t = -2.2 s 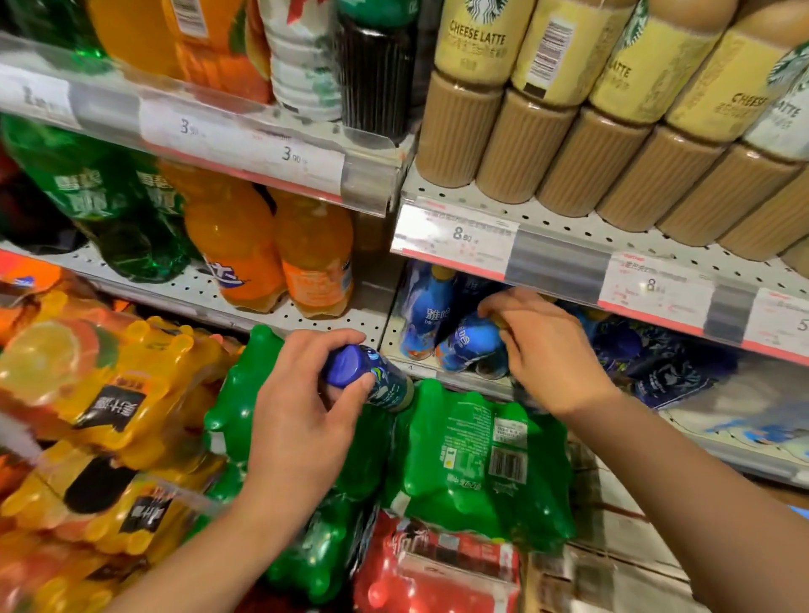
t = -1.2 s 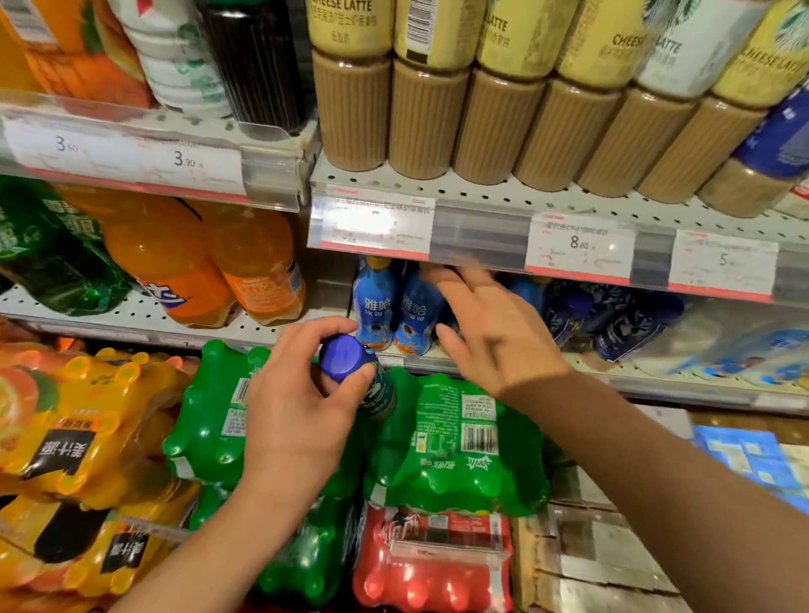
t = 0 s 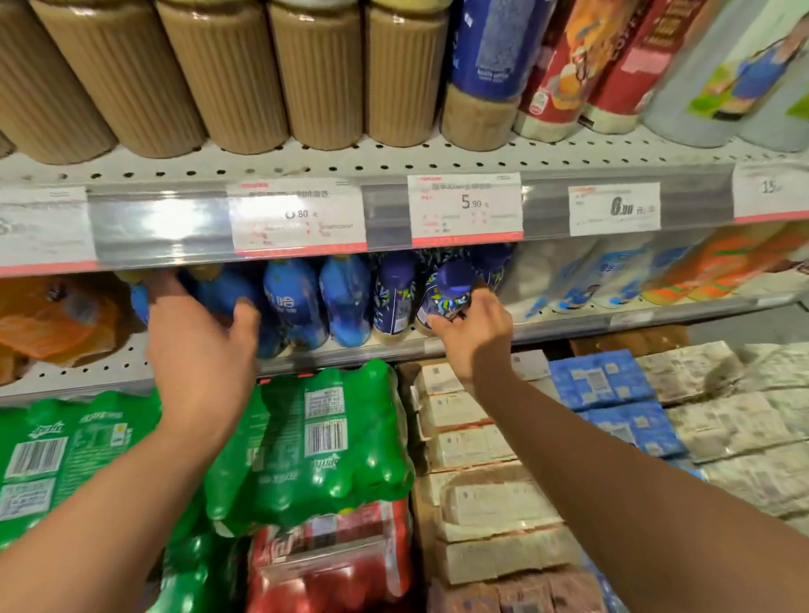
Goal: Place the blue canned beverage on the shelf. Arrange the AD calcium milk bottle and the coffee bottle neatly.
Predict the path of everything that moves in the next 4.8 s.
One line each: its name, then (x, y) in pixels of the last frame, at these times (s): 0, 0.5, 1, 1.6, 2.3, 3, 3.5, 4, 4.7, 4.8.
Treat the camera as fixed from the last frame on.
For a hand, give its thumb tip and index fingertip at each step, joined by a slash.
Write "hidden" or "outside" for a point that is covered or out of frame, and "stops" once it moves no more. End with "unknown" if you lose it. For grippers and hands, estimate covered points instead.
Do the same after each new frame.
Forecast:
left hand: (241, 299)/(191, 283) (234, 285)/(197, 278) (237, 292)/(195, 289) (260, 366)/(269, 335) unknown
right hand: (426, 318)/(458, 320) (430, 301)/(456, 313) (449, 317)/(470, 309) (474, 379)/(450, 352) unknown

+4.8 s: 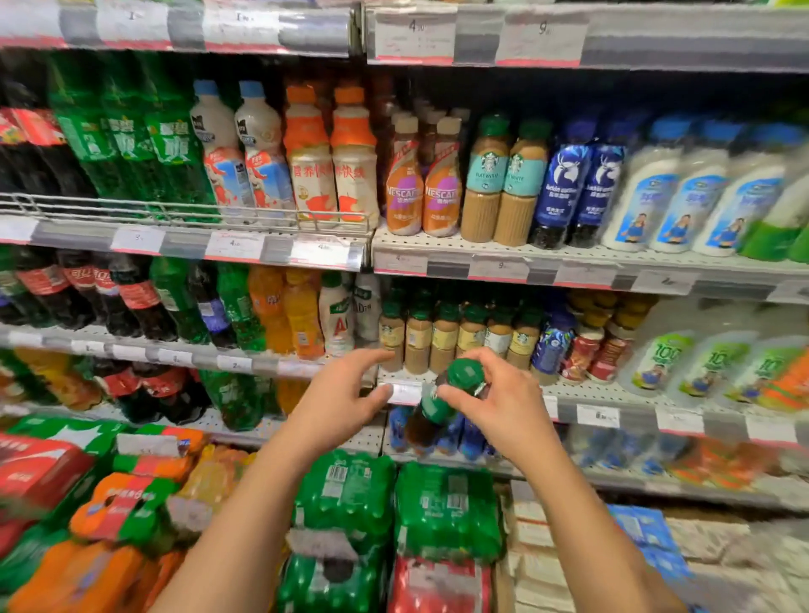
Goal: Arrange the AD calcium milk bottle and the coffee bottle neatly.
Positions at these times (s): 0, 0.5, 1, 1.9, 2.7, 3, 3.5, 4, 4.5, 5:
Starbucks black coffee bottle with green cap: (442, 404) (468, 402) (469, 109) (472, 87) (463, 70) outside outside outside outside outside
left hand: (392, 381)/(393, 343) (506, 443)/(484, 361) (509, 122)/(490, 68) (474, 111)/(464, 73) (492, 70)/(484, 43) outside outside outside outside outside
right hand: (438, 387)/(457, 369) (481, 404)/(496, 346) (556, 111)/(600, 10) outside outside outside outside outside outside outside

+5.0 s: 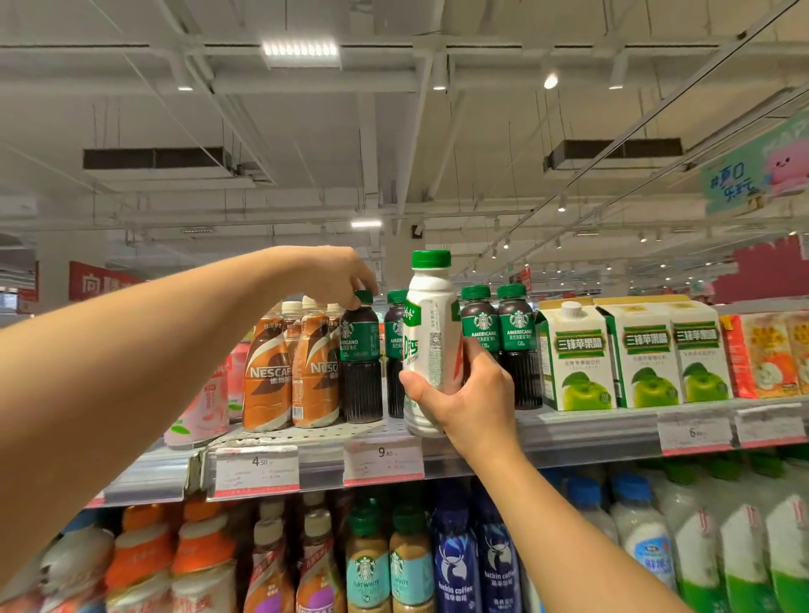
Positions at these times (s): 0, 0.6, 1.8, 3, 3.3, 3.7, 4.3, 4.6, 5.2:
Starbucks black coffee bottle with green cap: (360, 355) (361, 355) (360, 353) (360, 353) (360, 353) (369, 353) (355, 379) stops
white AD calcium milk bottle with green cap: (431, 344) (429, 345) (432, 343) (179, 521) (147, 505) (139, 517) (142, 510) (150, 573) outside
left hand: (354, 302)/(375, 292) (368, 299)/(374, 290) (351, 308)/(348, 283) (214, 509)/(207, 459) (163, 492)/(176, 456) (163, 495)/(180, 460) (156, 496)/(173, 472) (177, 573)/(173, 533) outside
right hand: (404, 372)/(439, 339) (404, 369)/(435, 342) (411, 368)/(434, 345) (316, 408)/(334, 404) (354, 277)/(364, 263) (347, 307)/(367, 299) (315, 318)/(325, 316) (151, 499)/(210, 463) outside

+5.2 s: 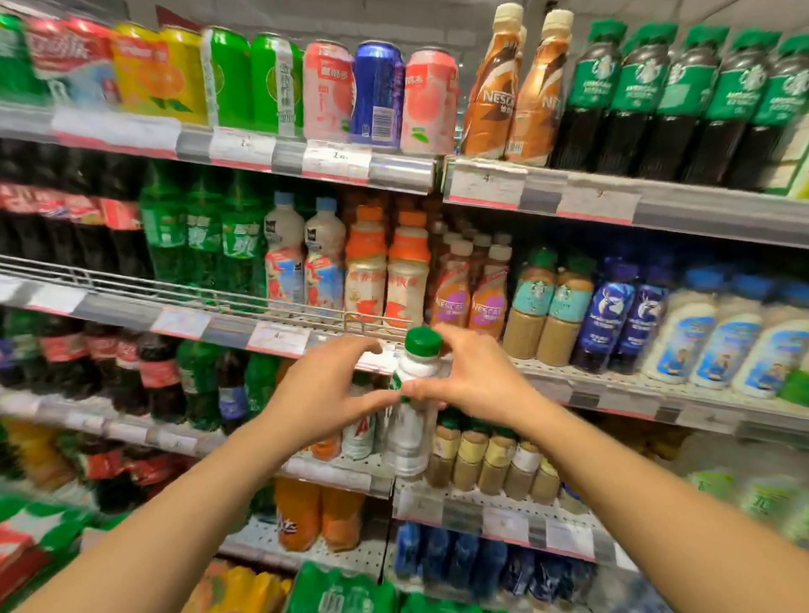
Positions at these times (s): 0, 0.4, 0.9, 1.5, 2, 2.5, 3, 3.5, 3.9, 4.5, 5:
white AD calcium milk bottle with green cap: (413, 402) (385, 439) (392, 430) (390, 431) (390, 432) (395, 432) (389, 425) stops
left hand: (398, 394)/(381, 350) (320, 393)/(326, 354) (312, 393)/(325, 354) (345, 429)/(345, 399) (362, 392)/(350, 393) (360, 397)/(349, 392) (355, 438)/(348, 411) (278, 567)/(273, 549) outside outside outside
right hand: (399, 389)/(412, 347) (373, 445)/(386, 410) (383, 416)/(401, 404) (384, 416)/(397, 404) (389, 416)/(395, 404) (404, 416)/(402, 408) (385, 437)/(397, 400) (307, 575)/(302, 560) outside outside/(29, 601) (168, 371)/(215, 352)

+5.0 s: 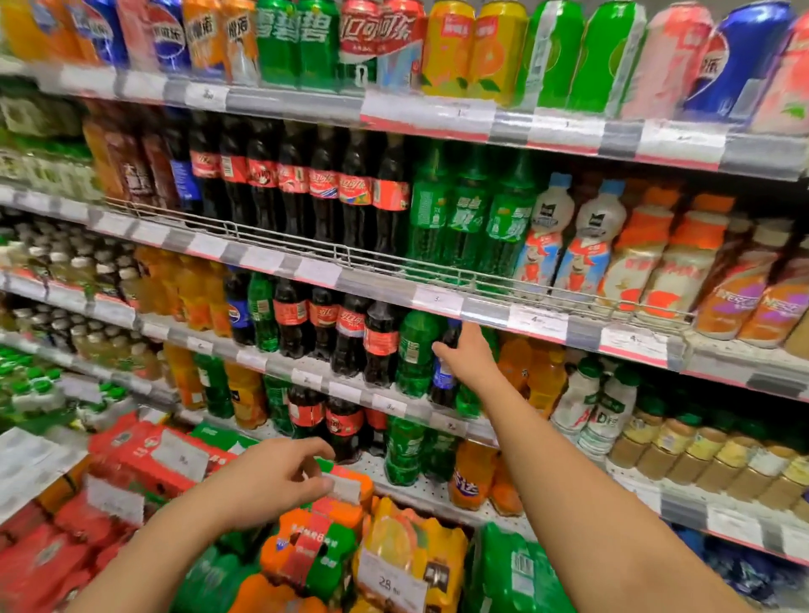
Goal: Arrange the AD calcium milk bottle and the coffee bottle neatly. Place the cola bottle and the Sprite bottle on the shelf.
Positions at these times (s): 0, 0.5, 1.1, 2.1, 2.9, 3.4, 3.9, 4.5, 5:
Pepsi cola bottle with blue cap: (446, 367) (436, 365) (439, 369) (345, 372) (249, 313) (251, 311) (249, 309) (259, 309) (259, 309)
green Sprite bottle with yellow cap: (263, 311) (263, 311) (259, 305) (239, 315) (131, 358) (148, 369) (153, 381) (318, 378) (444, 379)
left hand: (337, 478)/(342, 455) (319, 430)/(322, 415) (262, 315)/(259, 294) (228, 296)/(223, 287) (106, 339)/(101, 324) (129, 343)/(123, 330) (141, 350)/(137, 340) (318, 347)/(311, 336) (328, 307)/(340, 275)
right hand: (429, 346)/(453, 329) (419, 345)/(431, 332) (422, 350)/(431, 343) (323, 348)/(344, 339) (239, 298)/(252, 290) (246, 281)/(251, 293) (244, 291)/(263, 287) (290, 381)/(320, 359) (419, 379)/(451, 358)

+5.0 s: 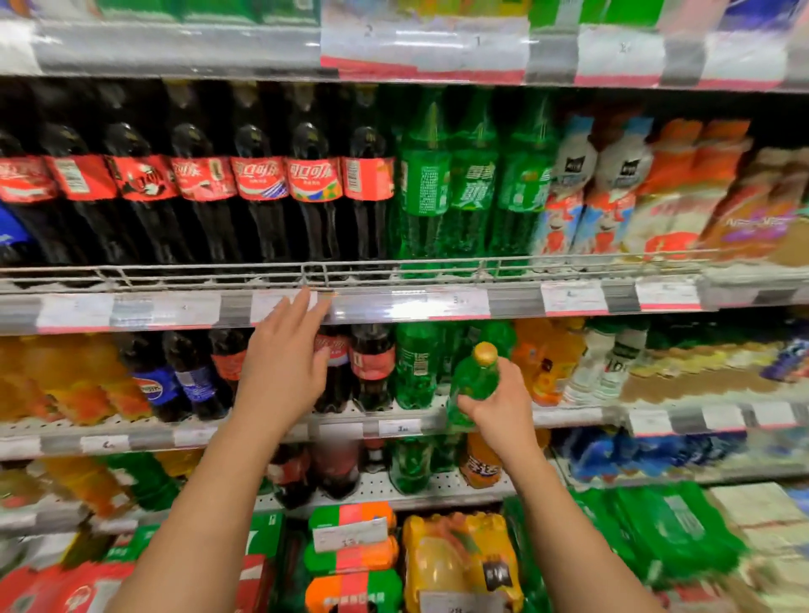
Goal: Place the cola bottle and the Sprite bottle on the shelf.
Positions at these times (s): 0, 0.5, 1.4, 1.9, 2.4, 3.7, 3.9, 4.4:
green Sprite bottle with yellow cap: (473, 386) (459, 365) stops
orange juice bottle with yellow cap: (556, 363) (556, 363) (556, 363) (556, 363) (556, 363) (578, 380) (603, 418) (520, 515)
left hand: (318, 352)/(320, 303) (316, 349)/(323, 301) (317, 350)/(320, 302) (331, 351)/(323, 303) (323, 353)/(321, 302) (340, 354)/(327, 304) (353, 358)/(329, 309) (345, 560)/(329, 536)
right hand: (455, 399)/(479, 362) (443, 371)/(477, 329) (451, 352)/(480, 322) (496, 360)/(521, 325) (494, 346)/(519, 328) (588, 380)/(604, 365) (621, 395)/(638, 389) (542, 487)/(555, 477)

